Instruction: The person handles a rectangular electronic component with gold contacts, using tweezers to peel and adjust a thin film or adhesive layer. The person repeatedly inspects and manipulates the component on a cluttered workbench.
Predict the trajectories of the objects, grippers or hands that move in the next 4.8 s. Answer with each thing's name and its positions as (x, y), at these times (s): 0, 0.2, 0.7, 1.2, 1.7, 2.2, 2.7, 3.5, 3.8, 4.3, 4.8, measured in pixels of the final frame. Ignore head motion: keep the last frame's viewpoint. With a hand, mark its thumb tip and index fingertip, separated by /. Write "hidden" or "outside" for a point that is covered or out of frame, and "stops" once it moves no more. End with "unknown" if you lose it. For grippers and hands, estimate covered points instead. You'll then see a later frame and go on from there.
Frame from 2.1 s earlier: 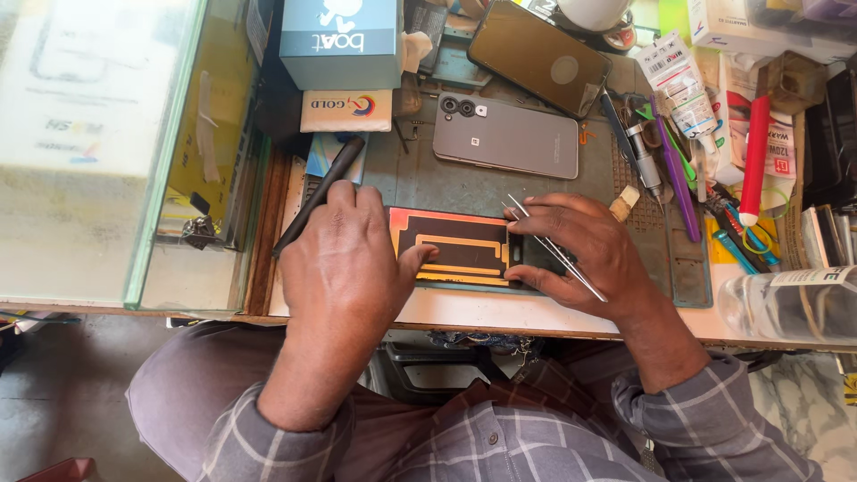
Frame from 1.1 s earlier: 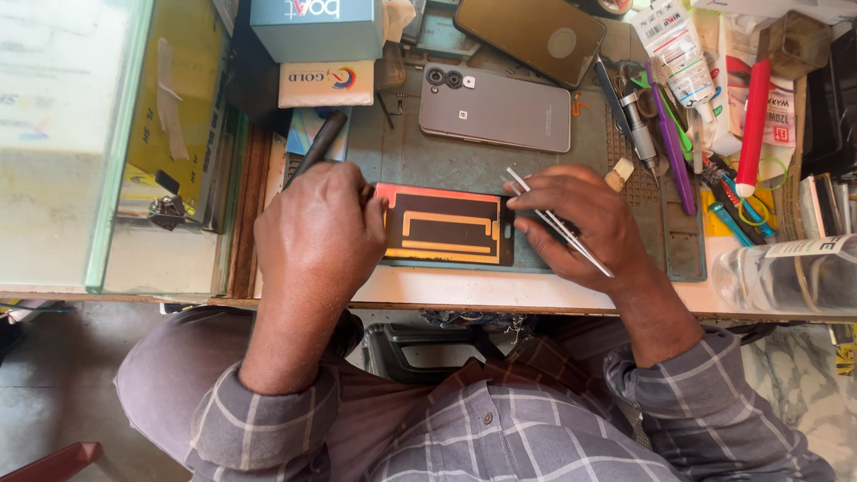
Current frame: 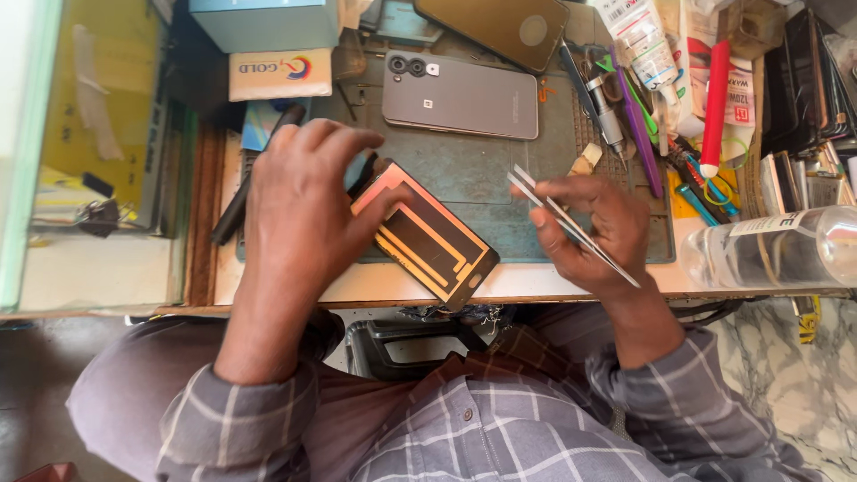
black phone display panel with gold strips: (422, 234) (426, 223) (417, 214) (419, 214) (417, 217) (427, 220) (424, 221) (423, 242) (432, 236) (432, 227) (436, 222)
metal tweezers: (577, 229) (571, 255) (556, 262) (542, 261) (526, 267) (554, 238) (533, 248) (538, 274) (540, 279) (565, 289) (575, 253)
left hand: (401, 193)/(372, 142) (431, 253)/(409, 165) (434, 286)/(437, 247) (438, 282)/(433, 252) (436, 284)/(433, 254) (441, 302)/(454, 200) (421, 295)/(463, 252) (418, 326)/(459, 237) (422, 308)/(463, 221) (407, 270)/(422, 219) (441, 266)/(404, 134)
right hand: (534, 209)/(546, 190) (524, 247)/(532, 227) (510, 252)/(516, 241) (498, 252)/(501, 240) (490, 251)/(489, 237) (508, 227)/(516, 209) (502, 238)/(503, 219) (513, 265)/(508, 246) (514, 264)/(509, 248) (535, 270)/(515, 254) (542, 259)/(547, 227)

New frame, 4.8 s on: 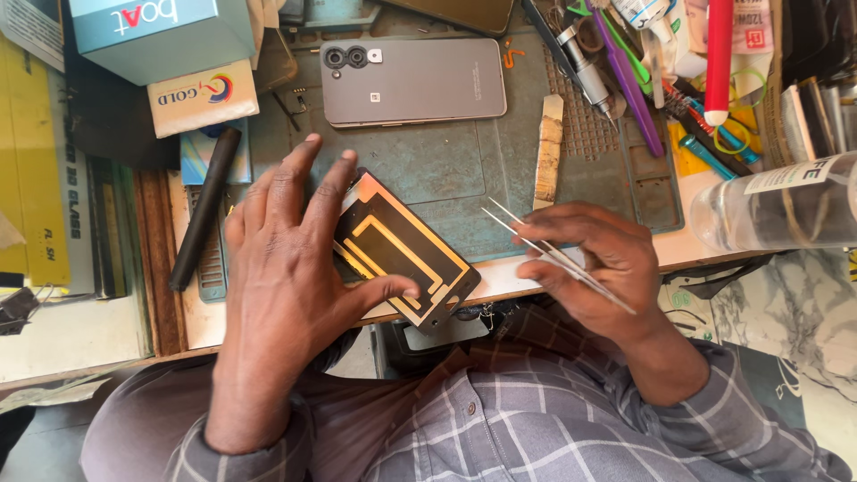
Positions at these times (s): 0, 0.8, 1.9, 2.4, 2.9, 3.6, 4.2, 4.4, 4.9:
black phone display panel with gold strips: (398, 250) (412, 235) (410, 243) (408, 243) (408, 246) stops
metal tweezers: (561, 260) (542, 285) (532, 292) (535, 290) (535, 287) (536, 281) stops
left hand: (413, 294)/(342, 160) (421, 263)/(372, 130) (420, 269)/(392, 154) (418, 267)/(389, 152) (420, 270)/(389, 155) (418, 270)/(385, 157) stops
right hand: (523, 271)/(528, 233) (501, 281)/(512, 267) (493, 285)/(505, 272) (496, 287)/(510, 275) (495, 283)/(503, 269) (497, 282)/(503, 265) (490, 281)/(494, 272) (494, 273)/(491, 260) (488, 283)/(494, 268)

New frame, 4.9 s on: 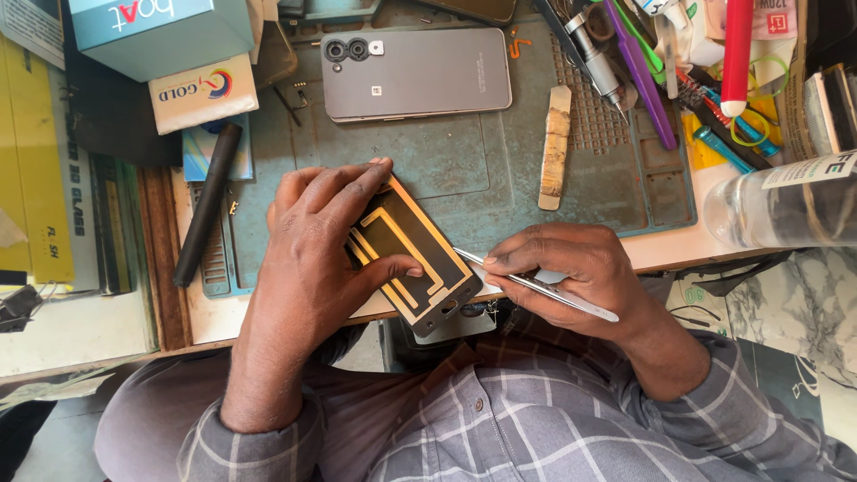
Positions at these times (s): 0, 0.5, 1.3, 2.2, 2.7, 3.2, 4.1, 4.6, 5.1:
black phone display panel with gold strips: (406, 253) (402, 254) (403, 257) (394, 264) (373, 296) (391, 284) (405, 277) (407, 280) (413, 263)
metal tweezers: (537, 285) (525, 297) (555, 275) (768, 193) (608, 282) (688, 258) outside (509, 223) (481, 210)
left hand: (417, 274)/(383, 164) (418, 275)/(384, 165) (417, 276)/(380, 166) (409, 284)/(363, 164) (464, 284)/(442, 197) (438, 254)/(427, 183) (435, 227)/(421, 223) (421, 203)/(402, 209) (419, 224)/(397, 203)
right hand: (494, 286)/(500, 272) (483, 280)/(500, 280) (518, 258)/(521, 248) (718, 141)/(730, 141) (549, 247)/(570, 238) (626, 211)/(648, 196) (817, 130)/(800, 125) (459, 221)/(454, 198) (445, 197)/(441, 184)

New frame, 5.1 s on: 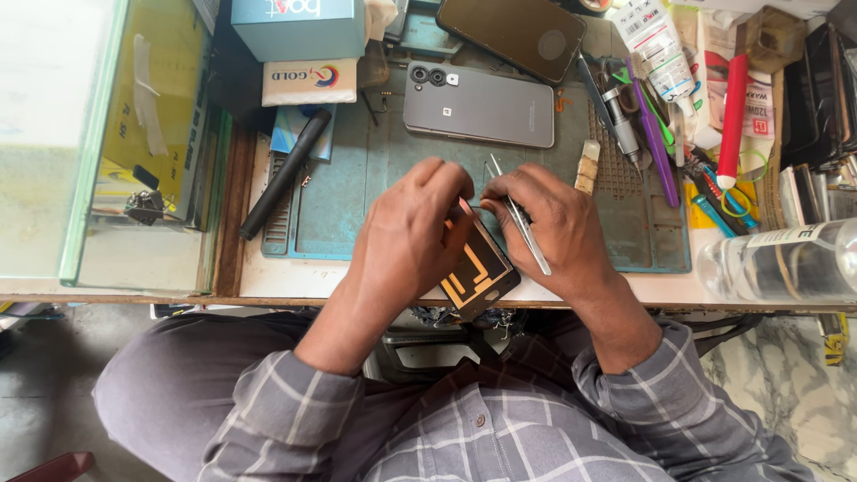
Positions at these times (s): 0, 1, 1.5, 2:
metal tweezers: (520, 218) (646, 114) (614, 177) (546, 257)
left hand: (476, 215)/(463, 194) (470, 271)/(454, 252) (476, 261)/(459, 239) (485, 259)/(476, 254)
right hand: (491, 203)/(491, 192) (598, 71)/(608, 84) (556, 164)/(553, 163) (497, 255)/(492, 237)

